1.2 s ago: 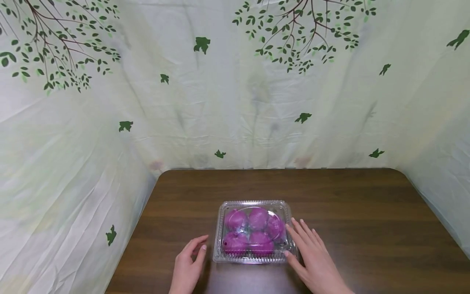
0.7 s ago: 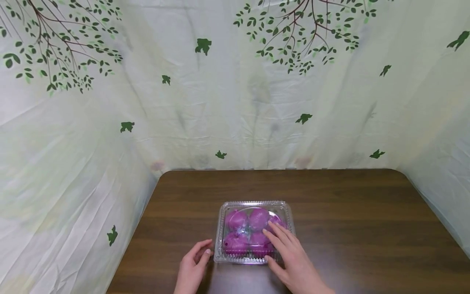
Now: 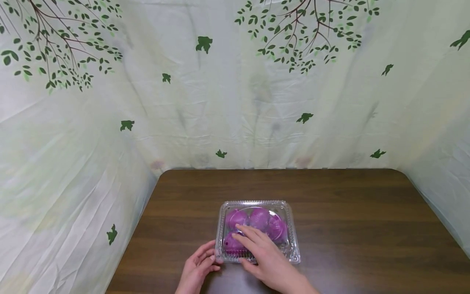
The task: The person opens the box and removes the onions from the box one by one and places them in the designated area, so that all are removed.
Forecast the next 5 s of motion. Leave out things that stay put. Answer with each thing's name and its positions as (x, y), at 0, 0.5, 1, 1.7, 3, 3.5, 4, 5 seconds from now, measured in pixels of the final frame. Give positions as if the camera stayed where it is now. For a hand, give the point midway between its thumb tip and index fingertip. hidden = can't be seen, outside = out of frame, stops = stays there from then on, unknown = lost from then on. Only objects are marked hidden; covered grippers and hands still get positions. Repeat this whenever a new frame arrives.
right hand: (229, 247) (216, 249) (208, 255) (211, 258) (210, 255) (210, 250) (213, 248) (255, 241)

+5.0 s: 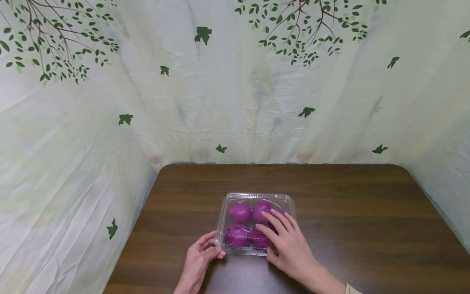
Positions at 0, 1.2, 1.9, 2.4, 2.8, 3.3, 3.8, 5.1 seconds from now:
clear plastic clamshell box: (258, 225) (259, 226) (258, 225) (259, 223) (260, 216) stops
left hand: (214, 240) (229, 228) stops
right hand: (255, 237) (268, 238) (277, 234) (281, 211) (290, 174) (285, 186) (283, 195) (272, 226)

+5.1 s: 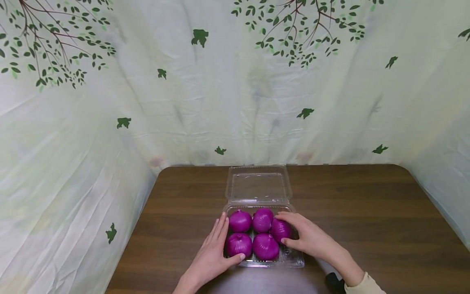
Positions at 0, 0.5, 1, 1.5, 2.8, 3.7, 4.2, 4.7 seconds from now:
purple onion: (281, 230) (280, 230) (283, 230) (292, 227) (318, 223) stops
right hand: (272, 228) (273, 231) (275, 230) (281, 228) (311, 224) (309, 221) (312, 222) (303, 225)

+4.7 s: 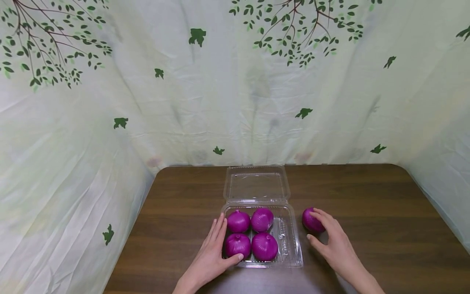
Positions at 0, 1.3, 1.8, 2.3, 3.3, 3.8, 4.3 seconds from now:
right hand: (302, 225) (263, 223) (254, 218) (253, 217) (250, 218) (250, 214) (250, 213)

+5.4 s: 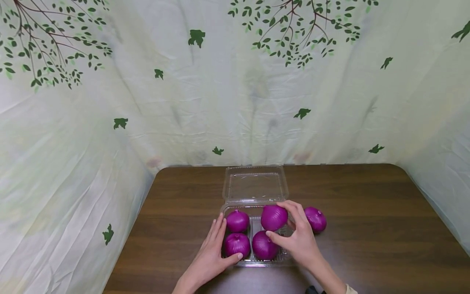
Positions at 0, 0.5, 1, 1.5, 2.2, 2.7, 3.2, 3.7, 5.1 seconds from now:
purple onion: (274, 217) (284, 221) (295, 221) (306, 218) (329, 214) (346, 214) (345, 221) (346, 221) (340, 220)
right hand: (264, 218) (273, 221) (287, 220) (300, 219) (325, 214) (341, 213) (339, 220) (341, 223) (335, 221)

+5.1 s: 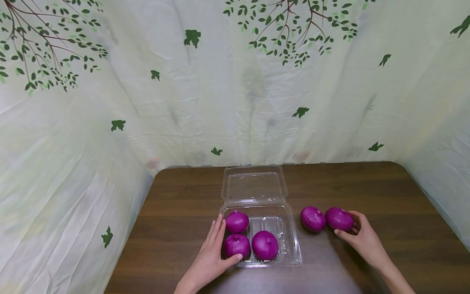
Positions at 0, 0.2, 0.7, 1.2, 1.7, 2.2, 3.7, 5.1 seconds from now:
purple onion: (265, 245) (265, 245) (265, 245) (265, 245) (265, 245) (265, 245) (264, 246) (282, 234)
right hand: (335, 220) (335, 220) (328, 217) (306, 223) (284, 232) (262, 238) (252, 246) (276, 231)

